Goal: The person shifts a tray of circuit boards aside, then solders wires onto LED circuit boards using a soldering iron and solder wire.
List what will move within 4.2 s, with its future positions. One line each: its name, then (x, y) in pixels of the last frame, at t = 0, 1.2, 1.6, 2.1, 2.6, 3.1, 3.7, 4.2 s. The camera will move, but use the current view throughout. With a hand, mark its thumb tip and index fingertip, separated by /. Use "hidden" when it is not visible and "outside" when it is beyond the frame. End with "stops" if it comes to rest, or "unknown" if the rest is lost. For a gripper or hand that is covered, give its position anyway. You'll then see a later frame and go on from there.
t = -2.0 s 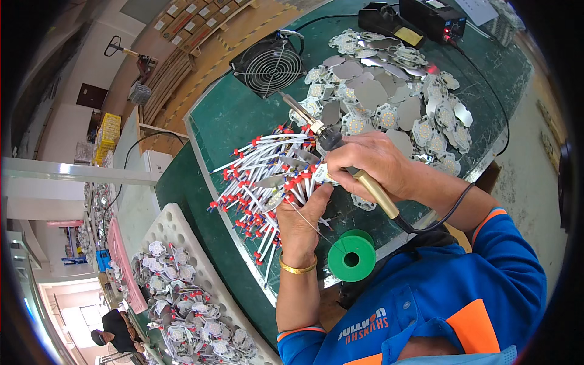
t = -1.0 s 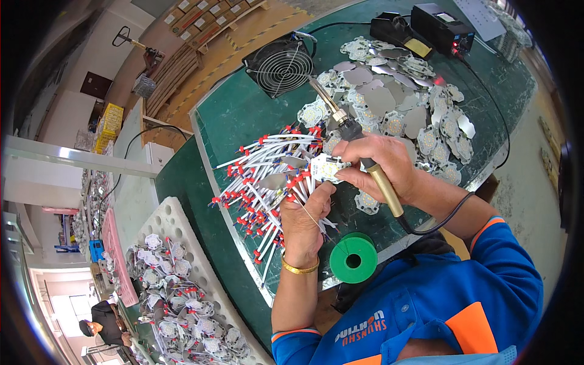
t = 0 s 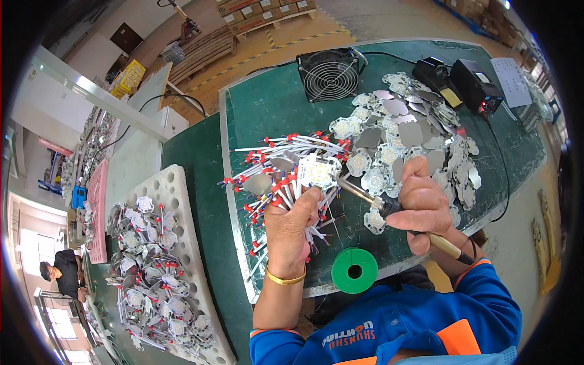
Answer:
soldering iron: (401, 216) (388, 227) (403, 216) (402, 225) (394, 228) (395, 209) (379, 180) (380, 178)
bundle of white wires with LED boards: (287, 190) (288, 190) (291, 189) (290, 191) (290, 192) (297, 190) (320, 189) (326, 187)
white LED circuit board: (318, 172) (320, 172) (324, 172) (325, 176) (325, 176) (329, 176) (362, 192) (359, 188)
left hand: (315, 190)/(314, 191) (315, 192)/(315, 196) (319, 191)/(319, 194) (319, 195)/(318, 196) (319, 195)/(317, 198) (323, 195)/(324, 196) (345, 196)/(344, 192) (342, 197)/(344, 189)
right hand: (415, 250)/(393, 219) (388, 230)/(376, 233) (404, 219)/(393, 221) (409, 232)/(394, 231) (395, 231)/(383, 234) (402, 237)/(390, 218) (367, 190)/(369, 178) (367, 189)/(373, 183)

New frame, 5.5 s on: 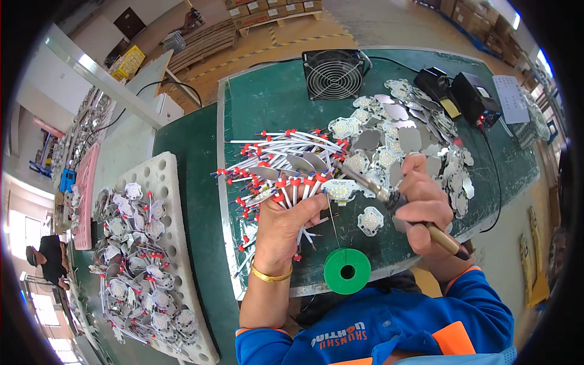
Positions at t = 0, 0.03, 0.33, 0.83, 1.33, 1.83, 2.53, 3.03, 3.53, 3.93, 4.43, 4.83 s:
soldering iron: (400, 206) (402, 208) (404, 218) (404, 220) (403, 213) (371, 179) (378, 185) (397, 170) (395, 160) (397, 167) (390, 177) (400, 168)
bundle of white wires with LED boards: (294, 186) (294, 185) (296, 188) (300, 188) (297, 185) (313, 185) (324, 187) (311, 178) (159, 234) (116, 235) (125, 238) (130, 232)
white LED circuit board: (340, 190) (340, 190) (343, 193) (345, 194) (341, 191) (351, 190) (356, 201) hidden hidden hidden hidden hidden
left hand: (319, 199)/(322, 195) (317, 199)/(320, 196) (319, 204)/(321, 195) (322, 206)/(324, 198) (321, 196)/(322, 190) (331, 197)/(333, 189) (339, 192)/(346, 181) (319, 172)/(325, 173) (173, 241)/(172, 232) (105, 250)/(100, 240) (139, 241)/(121, 232) (262, 190)/(255, 182)
right hand: (409, 234)/(399, 207) (412, 234)/(400, 213) (414, 227)/(403, 227) (405, 226)/(396, 230) (405, 220)/(399, 224) (363, 201)/(367, 185) (365, 200)/(374, 191) (377, 175)/(383, 163) (384, 169)/(383, 156) (383, 177)/(387, 163) (374, 183)/(384, 169) (376, 185)/(384, 167)

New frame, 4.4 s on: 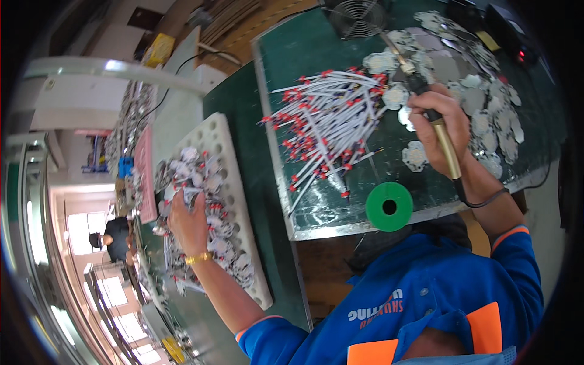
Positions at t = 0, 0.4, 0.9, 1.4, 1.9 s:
soldering iron: (428, 108) (438, 99) (436, 94) (425, 150) (426, 103)
white wire with red clip: hidden hidden hidden (306, 109) (362, 136)
white LED circuit board: hidden hidden hidden (440, 109) (449, 68)
left hand: (200, 194)/(182, 190) (309, 130)/(302, 124) (322, 106)/(302, 102) (315, 107)/(300, 103) (360, 102)/(365, 97)
right hand: (413, 115)/(420, 99) (415, 117)/(420, 97) (411, 112)/(423, 96) (419, 175)/(425, 157) (419, 125)/(417, 116)

